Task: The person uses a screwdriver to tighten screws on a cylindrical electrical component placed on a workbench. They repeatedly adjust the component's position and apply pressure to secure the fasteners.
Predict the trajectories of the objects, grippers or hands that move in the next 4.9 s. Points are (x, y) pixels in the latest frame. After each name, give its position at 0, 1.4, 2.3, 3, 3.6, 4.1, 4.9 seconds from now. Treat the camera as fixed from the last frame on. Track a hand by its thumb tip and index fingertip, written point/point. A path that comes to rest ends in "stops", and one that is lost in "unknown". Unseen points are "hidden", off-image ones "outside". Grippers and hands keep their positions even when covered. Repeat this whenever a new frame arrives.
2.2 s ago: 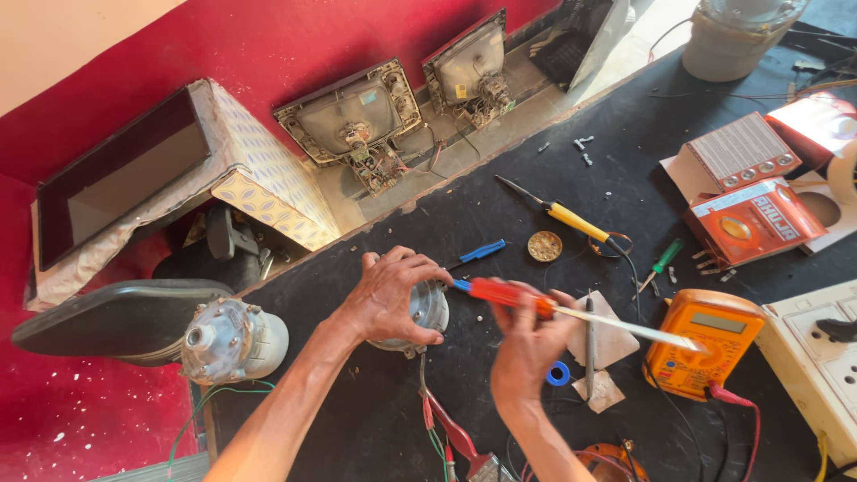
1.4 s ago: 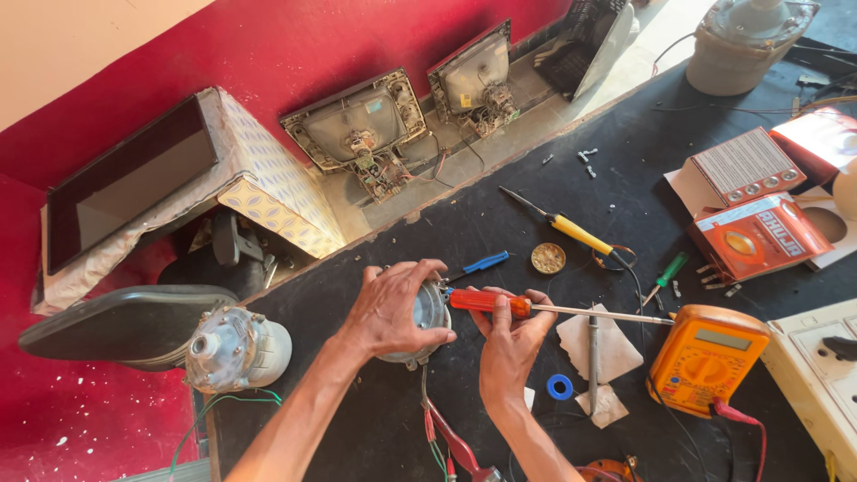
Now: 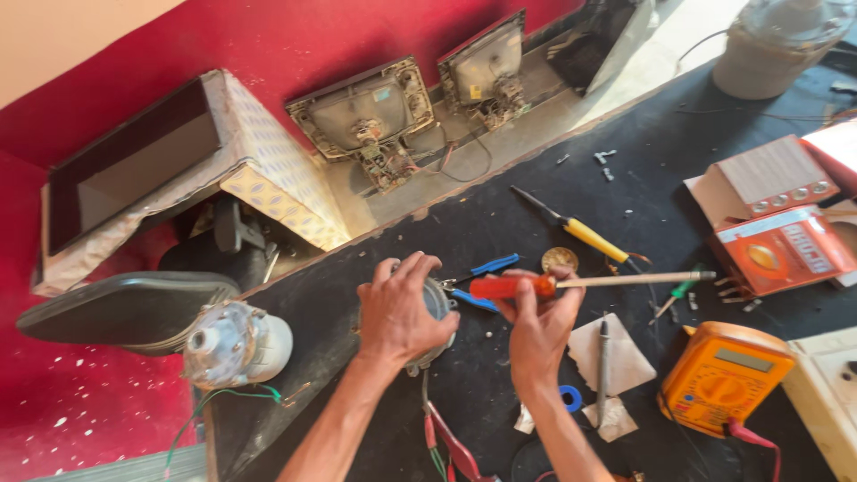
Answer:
long screwdriver with orange-red handle: (548, 285) (489, 301) (409, 345) (409, 345) (409, 345) (448, 339) outside
gray cylindrical horn driver unit: (416, 320) (417, 329) (403, 325) (403, 327) (405, 324) (400, 330) (402, 334)
left hand: (457, 322)/(439, 264) (448, 355)/(450, 290) (454, 327)/(395, 273) (453, 323)/(394, 275) (455, 326)/(409, 279) (453, 326)/(439, 301) (453, 323)/(447, 303)
right hand: (528, 282)/(547, 271) (506, 305)/(513, 272) (476, 307)/(470, 292) (456, 318)/(440, 305) (499, 302)/(495, 278) (521, 326)/(524, 301) (419, 266)/(391, 204)

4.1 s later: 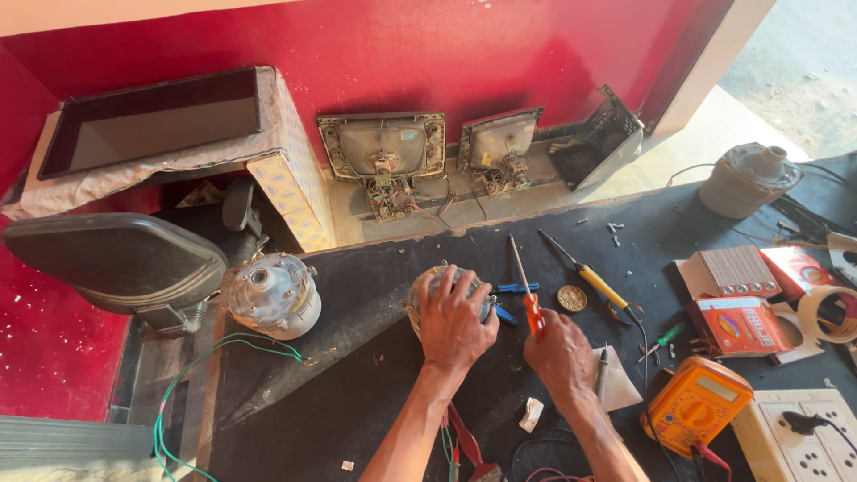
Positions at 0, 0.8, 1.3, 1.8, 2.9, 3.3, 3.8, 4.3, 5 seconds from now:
long screwdriver with orange-red handle: (529, 299) (534, 271) (526, 268) (529, 273) (539, 262) (531, 255) (527, 249) (530, 256) (518, 257)
right hand: (536, 330)/(542, 311) (558, 225)/(564, 176) (552, 223)/(557, 176) (556, 227)/(560, 183) (535, 231)/(558, 162) (519, 231)/(527, 164) (517, 230)/(529, 157) (504, 236)/(526, 160) (500, 238)/(523, 164)

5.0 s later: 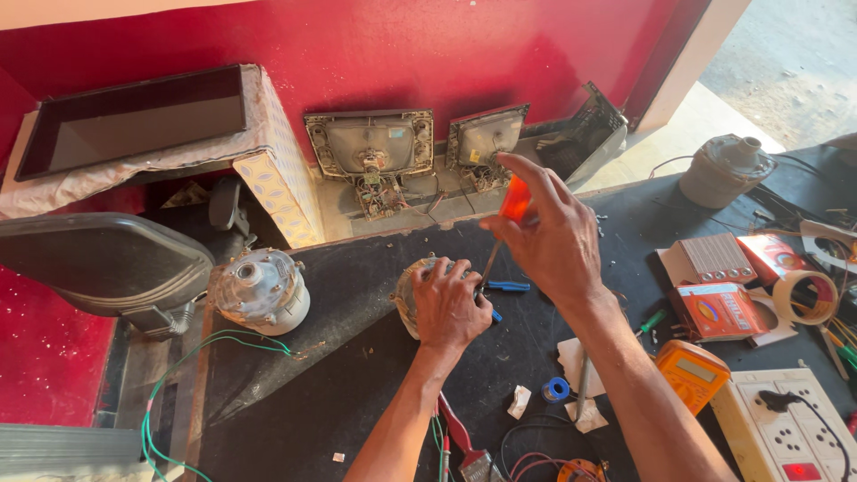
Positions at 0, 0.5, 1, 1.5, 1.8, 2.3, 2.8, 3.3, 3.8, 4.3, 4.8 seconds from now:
long screwdriver with orange-red handle: (503, 229) (503, 226) (504, 225) (506, 224) (504, 226) (502, 229) (503, 234) (459, 271) (455, 278) (454, 287) (453, 285)
left hand: (480, 295)/(479, 283) (481, 295)/(479, 283) (483, 295)/(482, 282) (483, 294)/(482, 281) (482, 293)/(480, 281) (481, 297)/(480, 284) (473, 331)/(472, 257) (452, 350)/(455, 319) (453, 348)/(454, 327) stops
right hand: (488, 225)/(510, 152) (486, 224)/(506, 155) (491, 224)/(509, 152) (493, 223)/(511, 146) (487, 227)/(507, 153) (506, 219)/(502, 157) (513, 221)/(515, 159) (455, 260)/(461, 191) (452, 268)/(451, 204) (436, 291)/(439, 213) (431, 283)/(438, 213)

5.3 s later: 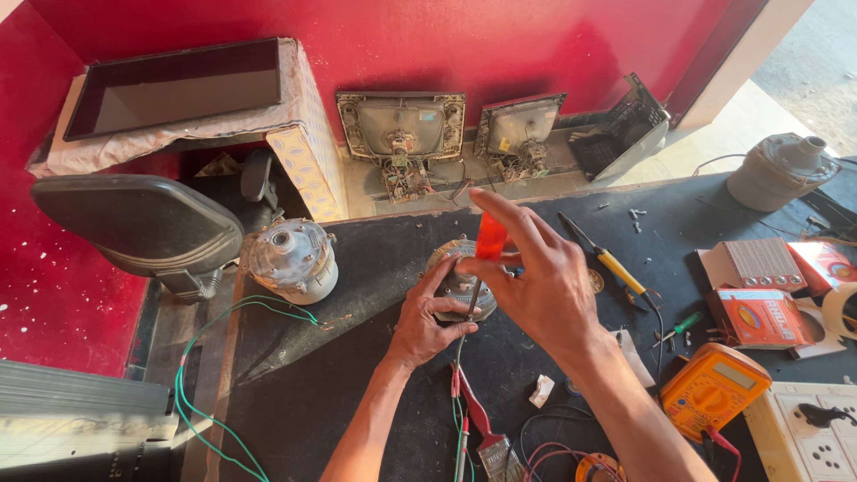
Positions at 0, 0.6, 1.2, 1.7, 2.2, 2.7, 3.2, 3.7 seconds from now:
long screwdriver with orange-red handle: (483, 264) (472, 260) (529, 194) (485, 178) (483, 174) (477, 167) (487, 172) (545, 264)
left hand: (479, 334)/(480, 312) (477, 333)/(479, 310) (475, 322)/(463, 283) (492, 289)/(463, 214) (493, 291)/(465, 211) (494, 289)/(463, 215) (494, 287)/(462, 215) (494, 290)/(452, 218)
right hand: (463, 266)/(476, 188) (468, 257)/(466, 202) (529, 189)/(574, 132) (491, 174)/(502, 114) (482, 165)/(491, 105) (472, 161)/(481, 95) (478, 164)/(498, 99) (540, 269)/(567, 275)

